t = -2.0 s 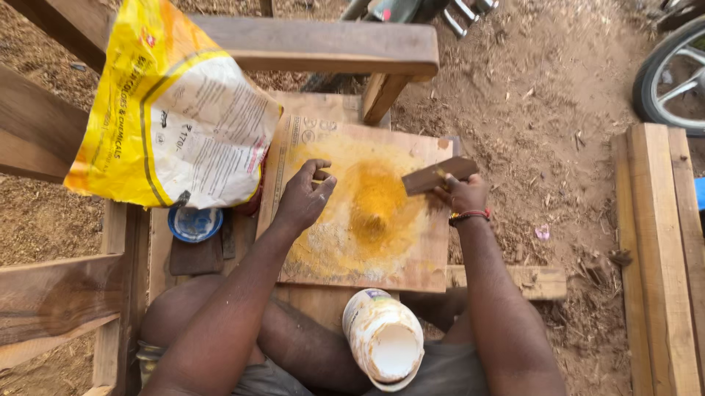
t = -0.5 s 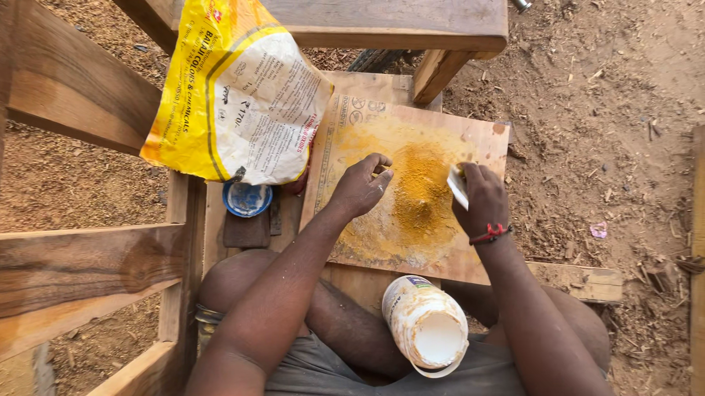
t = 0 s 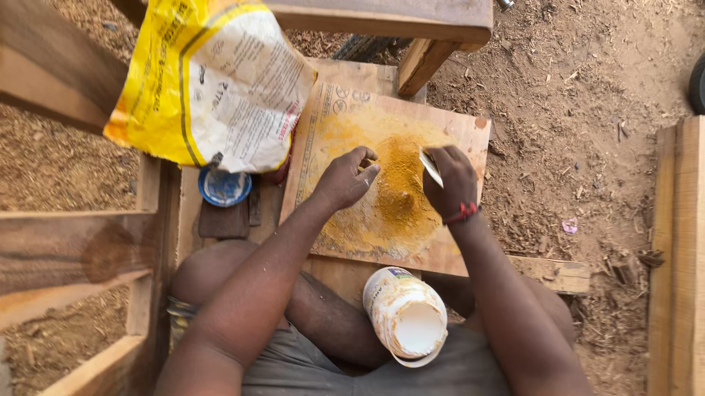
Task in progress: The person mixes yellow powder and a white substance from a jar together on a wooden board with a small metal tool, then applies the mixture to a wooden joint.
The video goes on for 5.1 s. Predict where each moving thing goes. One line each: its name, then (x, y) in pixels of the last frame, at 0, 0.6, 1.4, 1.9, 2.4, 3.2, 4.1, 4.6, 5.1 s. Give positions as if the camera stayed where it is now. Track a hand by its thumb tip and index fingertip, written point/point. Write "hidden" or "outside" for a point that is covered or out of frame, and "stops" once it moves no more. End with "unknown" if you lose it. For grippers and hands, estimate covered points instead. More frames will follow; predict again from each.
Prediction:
flat metal scraper blade: (431, 167) (417, 162) (405, 222) (416, 198) (425, 178) (468, 165) (422, 196) (419, 193) (409, 201)
right hand: (430, 164)/(426, 154) (415, 170)/(409, 149) (408, 234)/(402, 223) (409, 214)/(410, 201) (419, 193)/(423, 182) (457, 173)/(462, 175) (420, 195)/(417, 191) (421, 196)/(417, 192) (411, 199)/(407, 193)

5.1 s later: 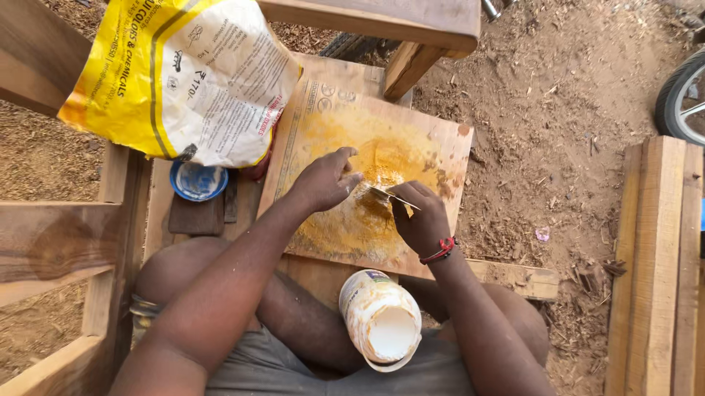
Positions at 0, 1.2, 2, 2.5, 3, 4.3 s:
flat metal scraper blade: (393, 197) (407, 186) (394, 196) (410, 184) (420, 215) (396, 197)
right hand: (396, 195)/(392, 189) (409, 184)/(404, 178) (395, 196)/(390, 193) (410, 191)/(413, 188) (426, 211)/(423, 207) (408, 199)/(397, 193)

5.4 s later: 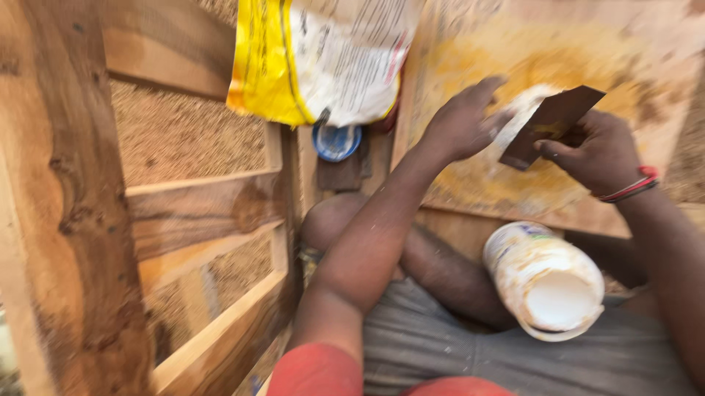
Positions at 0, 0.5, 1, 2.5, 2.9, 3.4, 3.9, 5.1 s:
flat metal scraper blade: (549, 125) (620, 108) (599, 107) (560, 123) (554, 131) (533, 141) (547, 134) (537, 134)
left hand: (509, 114)/(498, 80) (499, 125)/(488, 94) (503, 128)/(493, 98) (501, 130)/(492, 101) (500, 129)/(491, 101) (496, 132)/(487, 104) (491, 127)/(480, 95) (500, 125)/(491, 93)
right hand: (535, 148)/(539, 128) (613, 107)/(632, 110) (595, 102)/(605, 106) (554, 136)/(557, 125) (550, 132)/(560, 132) (530, 142)/(538, 141) (540, 135)/(554, 134) (537, 140)/(551, 141)

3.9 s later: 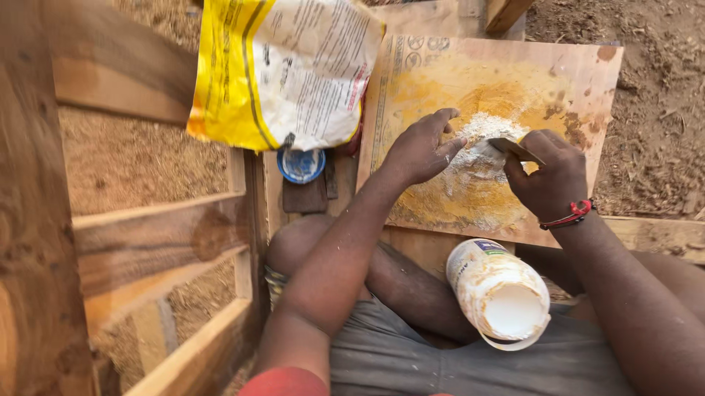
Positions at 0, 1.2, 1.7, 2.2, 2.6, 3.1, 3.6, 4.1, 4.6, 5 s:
flat metal scraper blade: (515, 151) (507, 150) (506, 151) (507, 158) (513, 151) (508, 153) (501, 151) (546, 129) (613, 152) (530, 200)
left hand: (463, 143)/(452, 111) (471, 141)/(462, 110) (471, 143)/(461, 111) (470, 144)/(460, 114) (469, 146)/(459, 115) (467, 148)/(458, 119) (461, 146)/(450, 115) (445, 148)/(440, 121) (444, 192)/(436, 184) (441, 198)/(435, 191)
right hand: (509, 152)/(522, 151) (507, 156)/(520, 157) (509, 157)/(520, 157) (508, 160)/(519, 160) (513, 153)/(523, 153) (511, 157)/(521, 156) (499, 161)/(508, 160) (540, 141)/(549, 121) (590, 167)/(600, 150) (523, 198)/(527, 195)

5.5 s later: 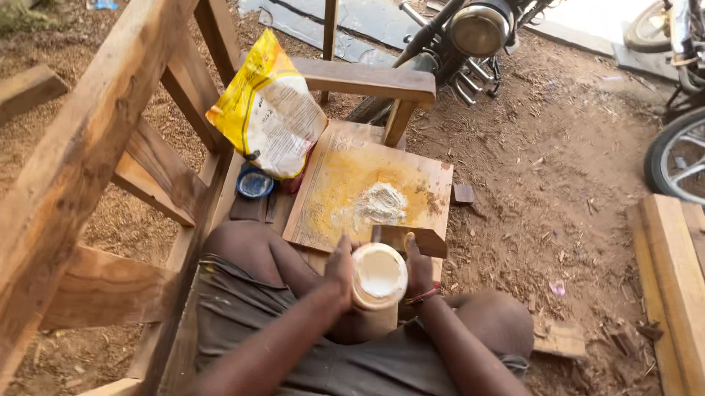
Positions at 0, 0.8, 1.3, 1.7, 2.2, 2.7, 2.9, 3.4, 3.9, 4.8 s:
flat metal scraper blade: (409, 240) (396, 226) (409, 231) (433, 227) (456, 220) (449, 216) (444, 216) (429, 218) (458, 227) (416, 214)
white plastic jar: (378, 276) (364, 267) (362, 240) (359, 247) (367, 235) (366, 238) (362, 234) (372, 218) (391, 215) (390, 193)
left hand: (344, 241)/(366, 250) (332, 272)/(366, 267) (327, 246)/(355, 253) (326, 266)/(370, 274) (381, 268)/(333, 236) (378, 266)/(331, 229) (377, 262)/(327, 228) (386, 253)/(334, 214) (398, 252)/(362, 205) (356, 219)/(366, 170)
right hand: (412, 242)/(399, 257) (402, 221)/(389, 218) (405, 228)/(402, 218) (431, 223)/(423, 220) (462, 212)/(459, 201) (472, 215)/(465, 207) (457, 214)/(456, 215) (441, 219)/(436, 215) (469, 230)/(467, 226) (413, 221)/(414, 208)

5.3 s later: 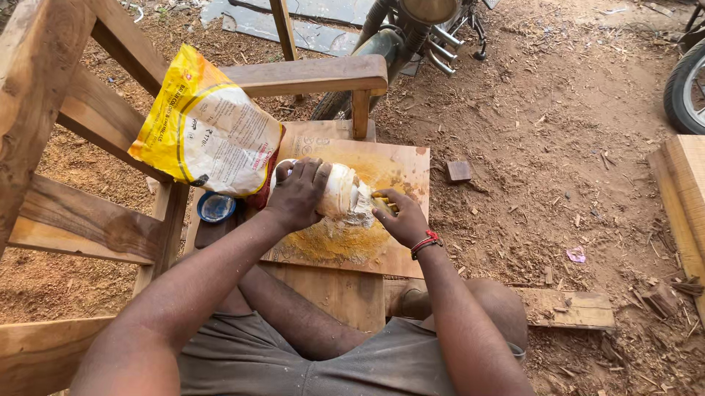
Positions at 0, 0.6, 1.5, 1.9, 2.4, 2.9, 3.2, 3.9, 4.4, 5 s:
flat metal scraper blade: (374, 202) (374, 201) (378, 197) (374, 194) (369, 196) (386, 211) (389, 211) (403, 226) (393, 222) (416, 221)
white plastic jar: (324, 189) (327, 191) (332, 193) (329, 193) (327, 190) (331, 185) (306, 189) (281, 193) (290, 195) (290, 203)
left hand: (321, 215)/(326, 164) (321, 217)/(327, 165) (325, 215)/(329, 168) (326, 215)/(327, 168) (334, 212)/(323, 165) (346, 210)/(316, 164) (325, 216)/(281, 177) (306, 211)/(255, 187) (312, 221)/(279, 220) (357, 212)/(350, 199)
right hand: (374, 211)/(376, 195) (375, 208)/(375, 194) (379, 206)/(378, 190) (377, 205)/(375, 190) (377, 208)/(375, 193) (385, 214)/(381, 202) (385, 214)/(389, 206) (395, 232)/(406, 221) (397, 244)/(402, 227) (426, 231)/(423, 223)

